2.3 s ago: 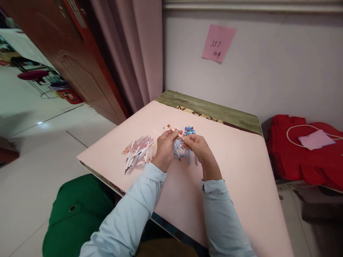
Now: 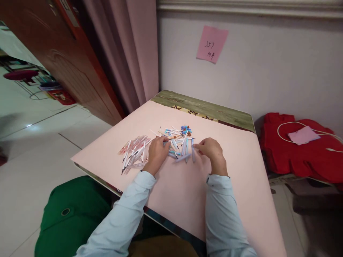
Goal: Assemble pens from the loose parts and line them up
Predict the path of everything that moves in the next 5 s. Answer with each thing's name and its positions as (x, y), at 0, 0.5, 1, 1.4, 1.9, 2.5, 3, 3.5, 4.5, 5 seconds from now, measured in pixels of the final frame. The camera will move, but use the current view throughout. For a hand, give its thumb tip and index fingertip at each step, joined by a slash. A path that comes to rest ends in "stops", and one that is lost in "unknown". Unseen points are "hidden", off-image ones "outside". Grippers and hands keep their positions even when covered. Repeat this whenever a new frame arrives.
light blue pen: (193, 148) (206, 134) (176, 138) (171, 133) (171, 133) (175, 134) (189, 141) (192, 140) (192, 138) hidden
left hand: (168, 143)/(170, 142) (177, 137)/(178, 138) (176, 131)/(177, 130) (173, 129)/(172, 130) (172, 128)/(171, 131) (173, 127)/(172, 130) (174, 130)/(167, 127) (173, 140)/(169, 135) (156, 136)/(157, 138) (172, 161)/(173, 159)
right hand: (193, 145)/(197, 151) (206, 140)/(205, 145) (178, 139)/(176, 148) (170, 142)/(175, 142) (172, 139)/(177, 140) (173, 138)/(179, 138) (185, 143)/(189, 141) (194, 142)/(190, 139) (195, 139)/(195, 140) (195, 151)/(196, 152)

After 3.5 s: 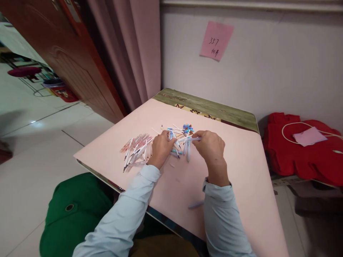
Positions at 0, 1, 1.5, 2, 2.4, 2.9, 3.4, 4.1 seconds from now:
light blue pen barrel: (197, 205) (197, 205) (197, 205) (200, 215) (206, 211) (112, 238) (147, 201) hidden
left hand: (175, 139)/(172, 134) (158, 134)/(159, 137) (174, 160)/(175, 158) (167, 161)/(167, 161) (132, 218)/(129, 223) (159, 173)/(162, 161) (174, 166)/(173, 165) (142, 226)/(141, 232)
right hand: (197, 141)/(193, 138) (197, 138)/(197, 140) (197, 150)/(199, 152) (206, 208)/(206, 205) (211, 195)/(214, 197) (164, 179)/(167, 181) (178, 160)/(182, 177) unknown

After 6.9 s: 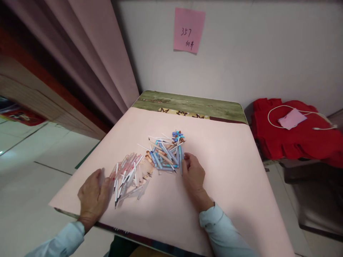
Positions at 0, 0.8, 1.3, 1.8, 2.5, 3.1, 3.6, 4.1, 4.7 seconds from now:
pile of blue and orange pen parts: (165, 154) (165, 154) (165, 154) (166, 156) (152, 150) (150, 148) stops
pile of blue and brown pen caps: (177, 136) (177, 136) (177, 136) (177, 136) (177, 136) (174, 136) (166, 139) (163, 139) (168, 143)
left hand: (107, 178)/(103, 169) (107, 178)/(100, 170) (100, 181)/(94, 171) (172, 146)/(174, 139) (157, 141)/(159, 138) (149, 131)/(153, 133) (152, 136)/(157, 135) (147, 135)/(153, 131) (144, 133)/(149, 131)
right hand: (185, 162)/(185, 155) (186, 162)/(186, 155) (179, 162)/(184, 158) (168, 174)/(177, 150) (152, 161)/(156, 142) (173, 130)/(174, 126) (164, 138)/(163, 134) (166, 141)/(160, 135) (177, 134)/(175, 129)

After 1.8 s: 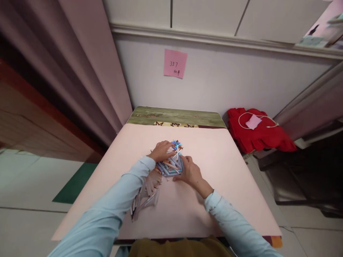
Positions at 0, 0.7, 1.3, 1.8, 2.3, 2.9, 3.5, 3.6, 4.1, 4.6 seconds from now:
pile of blue and orange pen parts: (170, 163) (157, 161) (155, 158) stops
pile of blue and brown pen caps: (177, 145) (177, 145) (173, 145) (167, 148) (165, 149) (169, 153) stops
left hand: (175, 153)/(175, 148) (161, 151)/(161, 149) (153, 144)/(155, 145) (156, 148)/(159, 147) (151, 147)/(154, 143) (147, 146)/(151, 144) (111, 181)/(112, 173) (110, 191)/(111, 182) (117, 196)/(116, 185) (125, 168)/(126, 164)
right hand: (176, 178)/(180, 156) (159, 170)/(160, 152) (173, 140)/(172, 137) (166, 148)/(164, 145) (168, 150)/(162, 146) (177, 143)/(174, 139) (173, 181)/(173, 179) (171, 182)/(171, 178) (168, 182)/(169, 181) (176, 169)/(175, 171)

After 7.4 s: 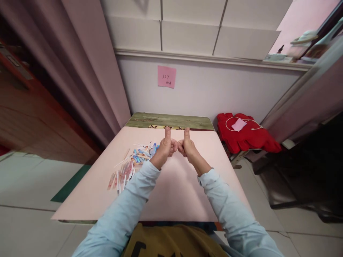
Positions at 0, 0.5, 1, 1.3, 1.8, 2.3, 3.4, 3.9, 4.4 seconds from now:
peach pen barrel: hidden hidden hidden hidden hidden hidden (164, 161) (171, 158) (182, 152)
left hand: (167, 128)/(174, 149) (175, 149)/(174, 165) (124, 173)/(124, 182) (117, 178)/(116, 187) (139, 185)/(139, 188) (145, 160)/(148, 160) (159, 162)/(160, 156) (153, 155)/(153, 158) (173, 152)/(176, 150)
right hand: (187, 128)/(182, 149) (174, 148)/(178, 160) (176, 169)/(177, 172) (172, 164)/(173, 170) (171, 159)/(171, 162) (171, 160)/(171, 163) (170, 159)/(169, 159) (174, 156)/(174, 155) (186, 150)/(185, 152)

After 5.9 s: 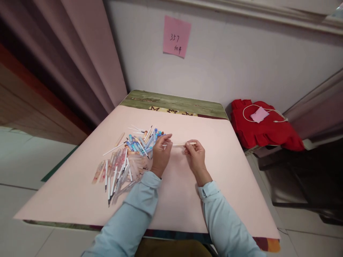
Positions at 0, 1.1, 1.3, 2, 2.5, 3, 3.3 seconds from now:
peach pen barrel: (185, 146) (182, 148) (181, 149) (180, 151) (178, 152) (185, 163) (185, 167)
left hand: (172, 142)/(171, 135) (167, 138)/(169, 133) (172, 139)/(174, 134) (179, 145)/(179, 139) (175, 143)/(178, 140) (181, 149)/(183, 152) (179, 156)/(181, 157)
right hand: (187, 143)/(188, 143) (183, 145)/(179, 149) (182, 146)/(178, 151) (180, 149)/(179, 154) (179, 150)/(177, 151) (181, 152)/(185, 159) (183, 157)/(184, 161)

